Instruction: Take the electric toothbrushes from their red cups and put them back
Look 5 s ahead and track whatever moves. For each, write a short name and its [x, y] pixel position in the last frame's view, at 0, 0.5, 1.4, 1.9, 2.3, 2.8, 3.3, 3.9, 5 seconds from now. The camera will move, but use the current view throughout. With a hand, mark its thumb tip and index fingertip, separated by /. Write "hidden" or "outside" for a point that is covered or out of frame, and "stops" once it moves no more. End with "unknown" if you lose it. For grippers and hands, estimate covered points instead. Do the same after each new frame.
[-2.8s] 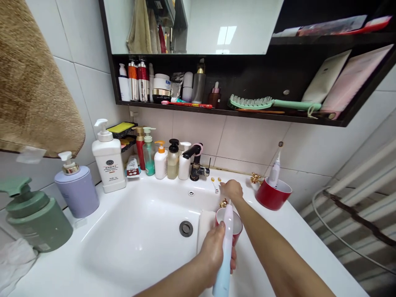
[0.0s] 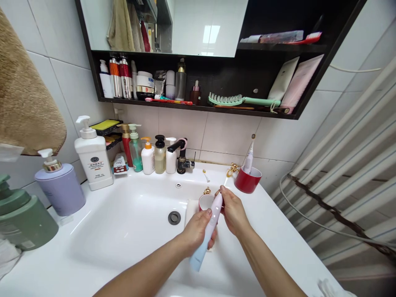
pink and blue electric toothbrush: [207, 232] [204, 223] [207, 228] [207, 213] [215, 191] [221, 186] [229, 162] [224, 159] [224, 159]
red cup with gold handle: [207, 205] [207, 205] [207, 205] [207, 205] [214, 218] [221, 203] [228, 177] [229, 173] [225, 173]
white toothbrush head with yellow bristles: [227, 178] [219, 171] [227, 177] [220, 164] [233, 156] [228, 155] [236, 138] [227, 137] [227, 137]
left hand: [209, 206]/[216, 223] [203, 198]/[215, 213] [210, 205]/[218, 221] [212, 202]/[216, 213] [212, 214]/[212, 205] [218, 205]/[222, 204] [227, 177]/[230, 177] [225, 175]/[226, 165] [216, 163]/[233, 191]
right hand: [223, 187]/[218, 196] [218, 189]/[211, 191] [224, 186]/[219, 194] [218, 194]/[213, 192] [220, 185]/[218, 177] [223, 181]/[221, 174] [232, 165]/[231, 158] [239, 171]/[240, 162] [255, 168]/[243, 188]

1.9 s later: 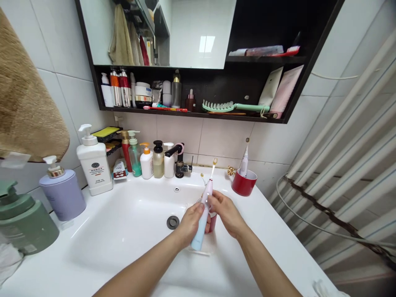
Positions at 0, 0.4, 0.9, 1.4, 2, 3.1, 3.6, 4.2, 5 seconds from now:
pink and blue electric toothbrush: [203, 215] [211, 194] [217, 189] [225, 166] [221, 163] stops
Hello Kitty electric toothbrush: [244, 167] [244, 167] [244, 167] [244, 167] [244, 167] [244, 167] [251, 173] [220, 206] [200, 232]
red cup with gold handle: [211, 219] [210, 221] [217, 205] [224, 180] [224, 176] [220, 176] stops
red cup with gold handle: [244, 182] [244, 182] [244, 182] [244, 182] [244, 182] [244, 182] [246, 189] [208, 226] [200, 213]
white toothbrush head with yellow bristles: [213, 167] [226, 159] [222, 158] [230, 143] [222, 141] stops
white toothbrush head with round tip: [247, 144] [247, 144] [247, 144] [247, 144] [247, 144] [247, 144] [259, 148] [234, 179] [211, 174]
left hand: [206, 204]/[211, 215] [208, 216]/[208, 207] [214, 208]/[218, 206] [223, 180]/[226, 180] [220, 178]/[222, 169] [208, 166]/[223, 192] [202, 210]/[204, 220] [219, 210]/[216, 195] [208, 215]/[206, 210]
right hand: [211, 196]/[207, 194] [214, 188]/[213, 180] [218, 184]/[216, 177] [228, 168]/[226, 161] [234, 174]/[234, 166] [243, 170]/[234, 189] [249, 188]/[251, 188] [213, 227]/[211, 222] [209, 193]/[203, 190]

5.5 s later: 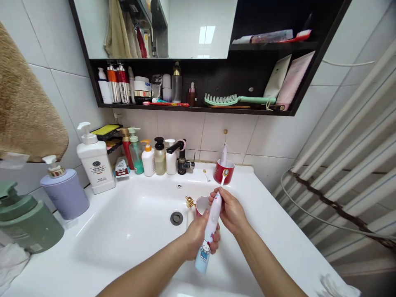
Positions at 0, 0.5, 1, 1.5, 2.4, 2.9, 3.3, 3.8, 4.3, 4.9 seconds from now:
Hello Kitty electric toothbrush: [209, 233] [211, 233] [211, 237] [213, 244] [207, 224] [213, 233] [218, 242] [216, 242] [213, 242] [212, 241]
white toothbrush head with round tip: [224, 177] [227, 179] [227, 179] [242, 179] [203, 172] [231, 176] [238, 183] [236, 180] stops
left hand: [208, 207]/[218, 228] [209, 209]/[219, 229] [210, 212]/[220, 233] [209, 213]/[221, 238] [200, 203]/[212, 220] [209, 211]/[220, 231] [217, 218]/[227, 241] [214, 216]/[225, 241] [214, 215]/[222, 237] [213, 213]/[224, 237]
right hand: [219, 188]/[217, 190] [221, 189]/[220, 192] [221, 188]/[220, 192] [230, 185]/[227, 188] [204, 175]/[203, 175] [223, 185]/[221, 186] [233, 188]/[231, 194] [232, 188]/[229, 194] stops

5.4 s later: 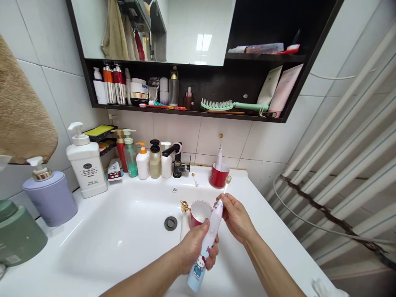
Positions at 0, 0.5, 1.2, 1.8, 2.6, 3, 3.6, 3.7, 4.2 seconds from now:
Hello Kitty electric toothbrush: [206, 245] [206, 246] [186, 217] [185, 223] [185, 229] [185, 227] [185, 227] [185, 228] [189, 230]
white toothbrush head with round tip: [227, 184] [229, 183] [160, 175] [162, 175] [162, 175] [162, 175] [164, 174] [163, 175] [173, 175]
left hand: [207, 218]/[217, 241] [208, 218]/[219, 243] [167, 182]/[171, 185] [169, 184]/[172, 186] [167, 182]/[170, 185] [169, 184]/[172, 186] [169, 184]/[174, 186] [168, 184]/[173, 186] [176, 188]/[184, 190]
right hand: [221, 195]/[219, 202] [225, 193]/[220, 201] [186, 225]/[184, 217] [184, 225]/[182, 228] [186, 223]/[180, 231] [185, 224]/[184, 237] [186, 219]/[182, 230] stops

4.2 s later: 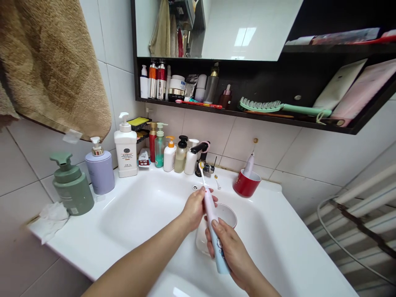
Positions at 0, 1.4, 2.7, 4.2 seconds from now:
white toothbrush head with round tip: [202, 172] [210, 170] stops
left hand: [204, 185]/[210, 189] [210, 191]/[218, 193] stops

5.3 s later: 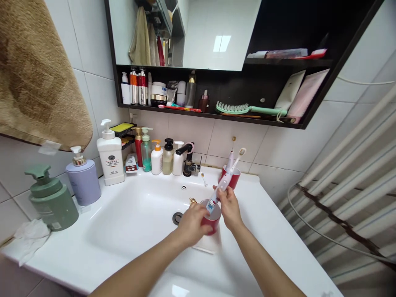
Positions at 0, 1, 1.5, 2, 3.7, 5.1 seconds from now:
pink and blue electric toothbrush: [230, 163] [230, 163] [230, 163] hidden hidden [220, 241]
Hello Kitty electric toothbrush: [220, 191] [270, 182] [263, 172] [257, 169] stops
red cup with gold handle: [230, 178] [230, 178] [230, 178] hidden [220, 226] [220, 226]
red cup with gold handle: [210, 218] [265, 200] [259, 189] [255, 186] stops
white toothbrush head with yellow bristles: [233, 143] [233, 143] [233, 143] hidden [230, 176] [242, 187]
white toothbrush head with round tip: [239, 156] [280, 155] [270, 149] [264, 148] stops
left hand: [211, 222]/[212, 213] [271, 200]/[272, 202] [260, 186]/[265, 187] unknown
right hand: [221, 190]/[219, 187] [268, 183]/[262, 183] [261, 172]/[256, 172] [268, 171]/[268, 168] [246, 192]/[240, 193] [238, 192]/[235, 194]

